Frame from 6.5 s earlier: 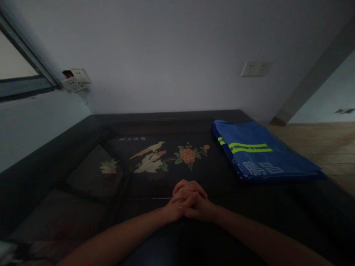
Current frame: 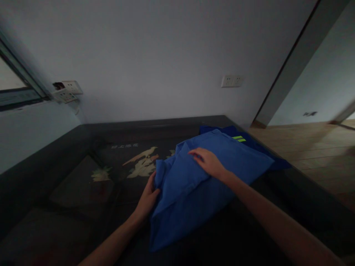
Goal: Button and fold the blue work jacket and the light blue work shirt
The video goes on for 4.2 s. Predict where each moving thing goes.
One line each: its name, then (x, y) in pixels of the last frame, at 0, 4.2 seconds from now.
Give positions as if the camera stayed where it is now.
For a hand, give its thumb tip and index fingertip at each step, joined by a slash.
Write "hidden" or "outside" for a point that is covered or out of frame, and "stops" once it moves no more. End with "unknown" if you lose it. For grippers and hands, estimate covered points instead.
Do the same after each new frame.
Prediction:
light blue work shirt: (200, 181) (165, 204)
left hand: (161, 188)/(158, 169) (97, 190)/(98, 184)
right hand: (195, 158)/(187, 155) (222, 221)/(216, 214)

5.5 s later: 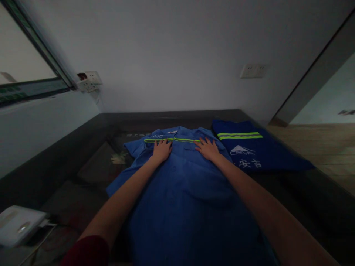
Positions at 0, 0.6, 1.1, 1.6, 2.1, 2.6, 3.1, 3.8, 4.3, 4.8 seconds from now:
light blue work shirt: (180, 181) (178, 184) (178, 184) (178, 178) (182, 175) (183, 181) (182, 173) stops
left hand: (171, 147)/(172, 142) (164, 179)/(171, 169) (173, 182)/(175, 175) (175, 141)/(174, 142) (177, 119)/(177, 120) (180, 146)/(177, 148) (180, 148)/(179, 149) stops
right hand: (195, 148)/(194, 142) (188, 186)/(180, 174) (197, 187)/(187, 176) (197, 186)/(188, 175) (195, 169)/(189, 160) (186, 148)/(184, 151) (183, 148)/(184, 148) (183, 148)/(183, 150) stops

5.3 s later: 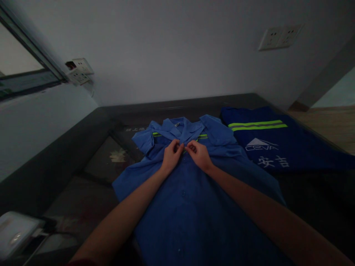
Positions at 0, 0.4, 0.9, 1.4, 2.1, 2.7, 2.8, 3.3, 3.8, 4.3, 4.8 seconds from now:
left hand: (184, 145)/(181, 148) (183, 143)/(181, 148) (184, 144)/(182, 146) (184, 145)/(181, 147) (184, 146)/(182, 144) (183, 145)/(181, 142) (182, 145)/(181, 142) (182, 145)/(185, 142) (179, 146)/(183, 141) (182, 145)/(184, 137) (186, 143)/(186, 145)
right hand: (185, 147)/(186, 150) (184, 148)/(186, 151) (184, 147)/(187, 150) (184, 147)/(187, 150) (187, 146)/(185, 147) (189, 148)/(185, 145) (189, 147)/(187, 144) (188, 148)/(189, 134) (196, 137)/(194, 135) (208, 123)/(205, 119) (202, 125)/(195, 120)

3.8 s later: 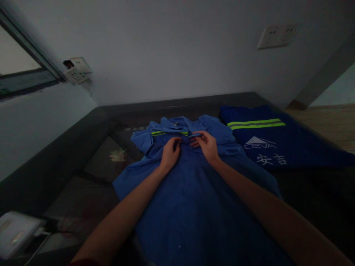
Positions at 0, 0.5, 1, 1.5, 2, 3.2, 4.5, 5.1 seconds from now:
left hand: (179, 146)/(182, 140) (182, 144)/(183, 136) (185, 142)/(185, 144) (182, 143)/(180, 150) (185, 146)/(182, 153) stops
right hand: (195, 136)/(193, 134) (207, 122)/(204, 118) (201, 124)/(195, 120) (184, 145)/(187, 149) (191, 141)/(191, 139) (189, 143)/(189, 145) (189, 145)/(188, 146) (188, 146)/(187, 147)

